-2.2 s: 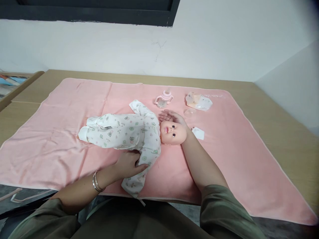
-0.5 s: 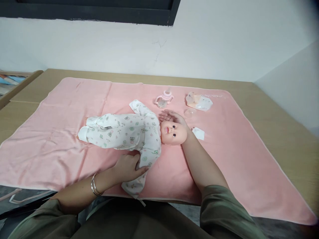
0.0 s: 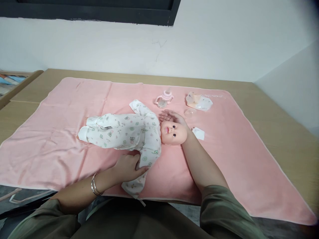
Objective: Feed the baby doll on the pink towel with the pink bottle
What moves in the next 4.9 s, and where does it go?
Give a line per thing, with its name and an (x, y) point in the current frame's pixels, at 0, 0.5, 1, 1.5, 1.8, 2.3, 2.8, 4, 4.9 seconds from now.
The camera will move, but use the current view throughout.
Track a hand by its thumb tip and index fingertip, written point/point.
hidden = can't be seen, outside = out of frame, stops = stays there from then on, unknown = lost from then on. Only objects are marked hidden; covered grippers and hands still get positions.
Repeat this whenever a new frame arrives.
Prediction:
clear bottle cap: (189, 113) (189, 113) (189, 113) (189, 113) (189, 113) (189, 113) (189, 113) (192, 106) (167, 86)
right hand: (168, 113)/(166, 111) (169, 112)/(166, 111) (168, 113)/(166, 111) (168, 113)/(166, 111) (168, 113)/(166, 111) (169, 112)/(166, 110) (176, 109)/(173, 107) (189, 106)/(198, 101) (166, 90)/(171, 81)

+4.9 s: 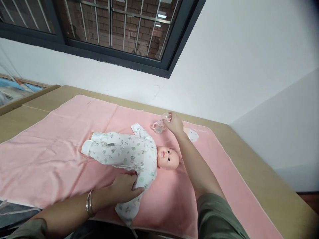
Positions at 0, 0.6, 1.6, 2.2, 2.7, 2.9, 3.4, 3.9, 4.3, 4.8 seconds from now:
pink baby bottle with handles: (159, 126) (159, 126) (160, 127) (178, 132) (181, 134) stops
clear bottle cap: (166, 118) (165, 120) (165, 121) (185, 128) (187, 130) stops
right hand: (164, 120)/(168, 113) (163, 123)/(166, 117) (162, 124)/(164, 118) (180, 131)/(187, 124) (184, 132)/(189, 131) (183, 131)/(187, 130) (205, 129)/(211, 126) (275, 144)/(274, 137) (265, 146)/(269, 146) (209, 135)/(210, 133)

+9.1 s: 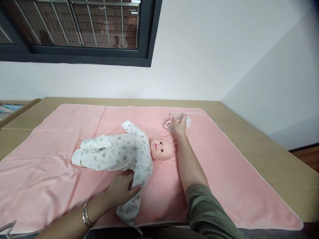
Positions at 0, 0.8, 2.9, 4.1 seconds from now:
clear bottle cap: (176, 118) (176, 116) hidden (181, 133)
left hand: (139, 186)/(133, 184) (139, 186)/(133, 184) (139, 184)/(134, 183) (140, 183)/(136, 176)
right hand: (173, 117)/(179, 113) (173, 116)/(178, 113) (181, 132)/(187, 127) (169, 137)/(160, 139)

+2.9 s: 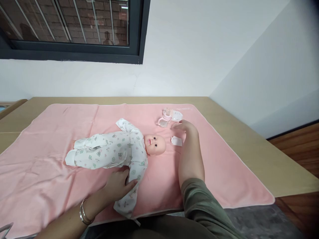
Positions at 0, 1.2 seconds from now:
right hand: (173, 127)/(179, 123) (162, 133)/(155, 135)

